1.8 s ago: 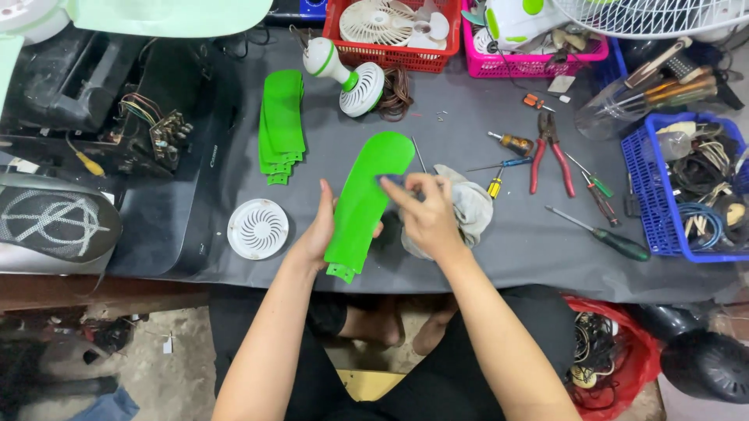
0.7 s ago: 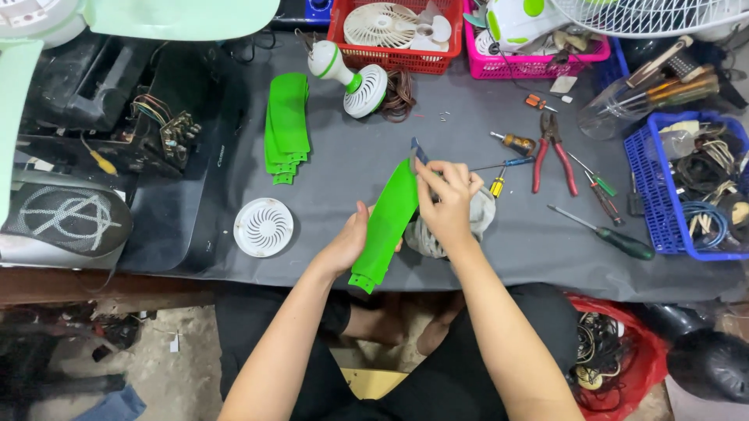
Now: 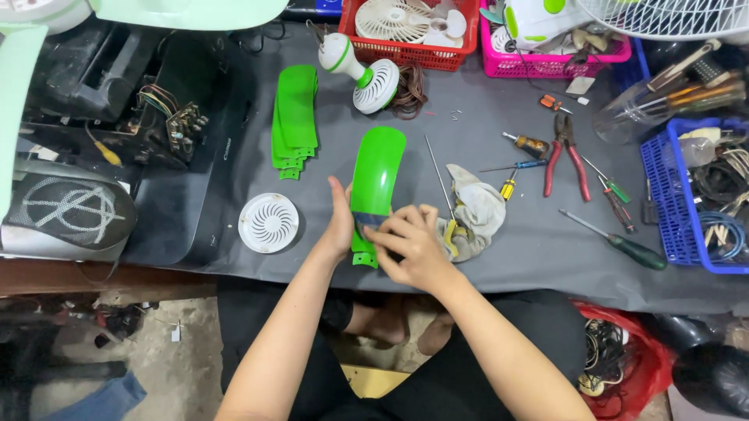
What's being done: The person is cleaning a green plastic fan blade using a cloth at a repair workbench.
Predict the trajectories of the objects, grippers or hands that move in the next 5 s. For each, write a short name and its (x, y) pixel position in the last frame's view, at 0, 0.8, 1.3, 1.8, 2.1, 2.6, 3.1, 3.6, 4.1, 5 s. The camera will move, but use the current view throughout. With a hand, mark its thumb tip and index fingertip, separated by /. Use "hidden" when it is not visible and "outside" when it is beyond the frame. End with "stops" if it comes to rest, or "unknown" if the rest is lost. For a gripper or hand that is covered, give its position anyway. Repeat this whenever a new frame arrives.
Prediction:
green plastic fan blade: (373, 193) (309, 178) (314, 196) (313, 206) (318, 203) (316, 208) (321, 208) stops
grey cloth with blue edge: (463, 218) (445, 213) (451, 220) (452, 223) (454, 222) stops
left hand: (336, 179)/(379, 173) (326, 177)/(334, 162) (341, 182)/(334, 174) (348, 191)/(334, 184) (352, 188)/(337, 180) (358, 192)/(339, 184) (365, 194)/(343, 184) (368, 194)/(347, 184) stops
right hand: (375, 243)/(363, 237) (421, 203)/(420, 191) (394, 212)/(400, 205) (394, 210)/(395, 217) (394, 211)/(399, 214) (400, 210)/(405, 215) (408, 198)/(405, 203) (401, 205)/(408, 212) (407, 199)/(414, 215) (405, 197)/(413, 222)

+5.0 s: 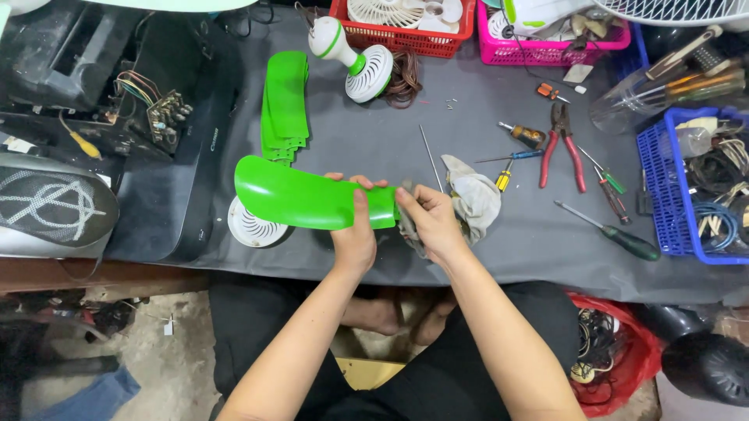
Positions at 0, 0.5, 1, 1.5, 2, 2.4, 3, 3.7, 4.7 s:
green plastic fan blade: (314, 199) (303, 191) (304, 194) (306, 189) (306, 187) (313, 186) (324, 179) (399, 202) (386, 197)
left hand: (357, 188)/(342, 177) (348, 180)/(332, 169) (351, 183)/(336, 170) (352, 182)/(339, 169) (351, 177)/(337, 163) (360, 180)/(345, 167) (347, 177)/(353, 163) (361, 177)/(404, 188) (345, 177)/(392, 195)
right hand: (397, 188)/(405, 214) (388, 201)/(384, 204) (381, 209)/(377, 208) (390, 202)/(393, 207) (396, 198)/(404, 220) (402, 194)/(400, 218) (452, 173)/(440, 188) (419, 170)/(424, 170) (389, 219)/(382, 169)

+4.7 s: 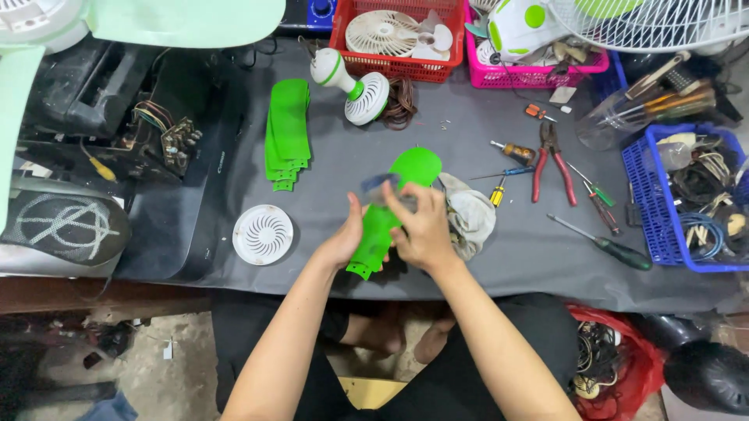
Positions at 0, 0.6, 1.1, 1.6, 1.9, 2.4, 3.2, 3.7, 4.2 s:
green plastic fan blade: (386, 213) (377, 210) (383, 209) (383, 200) (421, 198) (406, 201) (378, 199) (377, 204) (388, 218)
grey cloth with blue edge: (459, 218) (459, 212) (449, 217) (441, 226) (447, 233) (447, 233) (446, 212) stops
left hand: (347, 195)/(392, 211) (327, 191)/(398, 218) (329, 194)/(396, 221) (339, 194)/(399, 217) (429, 260)/(397, 194) (372, 195)/(418, 221) (327, 192)/(390, 210) (330, 195)/(381, 201) (351, 208)/(400, 215)
right hand: (390, 233)/(383, 186) (419, 201)/(408, 168) (465, 179)/(478, 148) (463, 176)/(460, 155) (431, 188)/(437, 170) (453, 178)/(451, 162) (385, 226)/(378, 182) (393, 208)/(384, 171) (399, 216)/(392, 179)

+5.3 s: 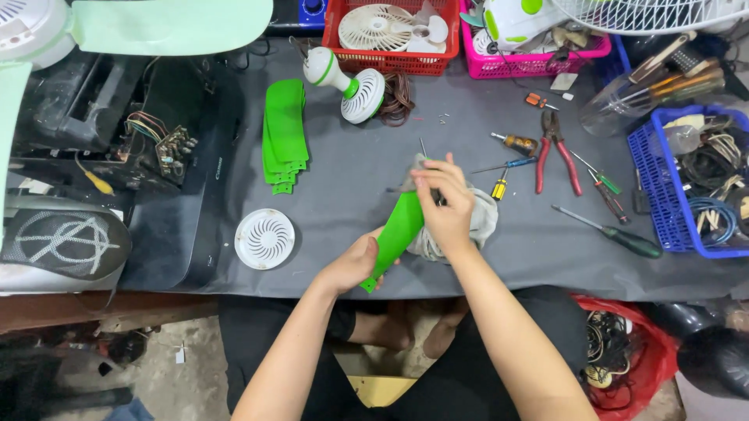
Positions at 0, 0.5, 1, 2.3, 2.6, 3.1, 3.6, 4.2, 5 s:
green plastic fan blade: (399, 228) (409, 221) (410, 225) (388, 243) (398, 243) (377, 235) (373, 245) (378, 246) (380, 253)
left hand: (370, 234)/(409, 239) (407, 261)/(405, 239) (405, 260)/(407, 244) (391, 203)/(391, 198) (404, 211)/(402, 201) (374, 193)/(372, 174) (374, 202)/(376, 181) (384, 199)/(381, 180) (389, 201)/(390, 193)
right hand: (416, 178)/(414, 184) (433, 171)/(429, 180) (426, 179)/(427, 180) (412, 191)/(407, 190) (415, 200)/(417, 198) (402, 203)/(392, 191) (388, 213)/(385, 178) (389, 221)/(390, 181) (404, 239)/(389, 190)

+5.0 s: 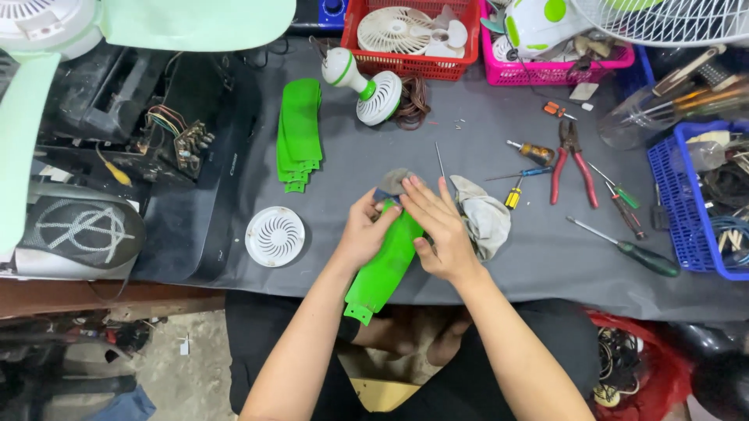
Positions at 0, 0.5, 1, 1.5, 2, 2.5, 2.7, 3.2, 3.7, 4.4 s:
green plastic fan blade: (386, 257) (377, 257) (382, 247) (378, 231) (378, 229) (380, 212) (380, 209) (384, 229) (379, 241) (386, 241)
grey cloth with blue edge: (468, 218) (464, 217) (447, 210) (462, 219) (459, 219) (456, 226) (456, 226) (459, 223) (465, 223) (468, 218)
left hand: (397, 206)/(399, 197) (399, 203)/(403, 185) (382, 203)/(383, 186) (371, 186)/(403, 178) (326, 185)/(393, 177) (356, 171)/(389, 168) (348, 174)/(379, 169) (354, 181)/(397, 176) (397, 234)/(397, 202) (401, 247)/(400, 213)
right hand: (413, 246)/(399, 195) (405, 229)/(399, 191) (458, 189)/(467, 173) (396, 241)/(385, 196) (398, 247)/(391, 193) (387, 286)/(363, 242) (383, 303)/(360, 266) (411, 228)/(390, 192) (397, 256)/(384, 209) (394, 246)/(381, 197)

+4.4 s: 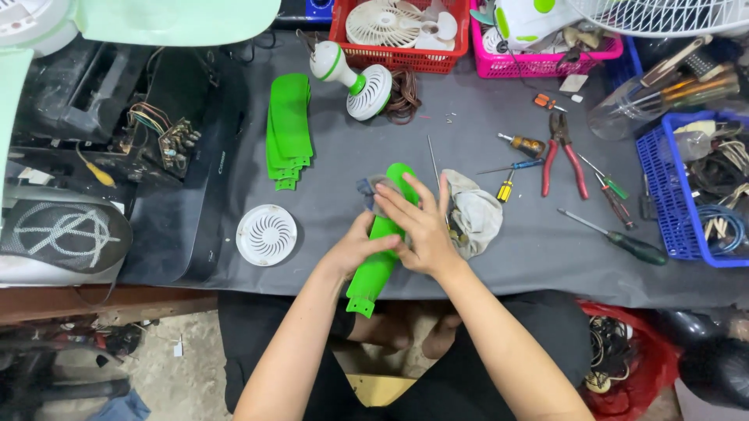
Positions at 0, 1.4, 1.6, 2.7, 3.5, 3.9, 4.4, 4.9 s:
green plastic fan blade: (382, 240) (393, 240) (386, 238) (376, 221) (391, 242) (395, 239) (397, 243) (397, 247)
grey cloth with blue edge: (463, 215) (464, 219) (466, 215) (441, 224) (448, 224) (450, 221) (458, 222) (458, 223)
left hand: (397, 245)/(395, 211) (411, 239)/(404, 198) (393, 216)/(398, 197) (386, 222)/(380, 206) (408, 234)/(402, 215) (412, 231)/(407, 212) (413, 230)/(407, 216) (414, 239)/(408, 224)
right hand: (390, 245)/(376, 196) (416, 209)/(399, 175) (392, 234)/(376, 199) (441, 188)/(442, 175) (416, 198)/(420, 209) (419, 189)/(420, 199) (413, 193)/(417, 199) (419, 204)/(429, 210)

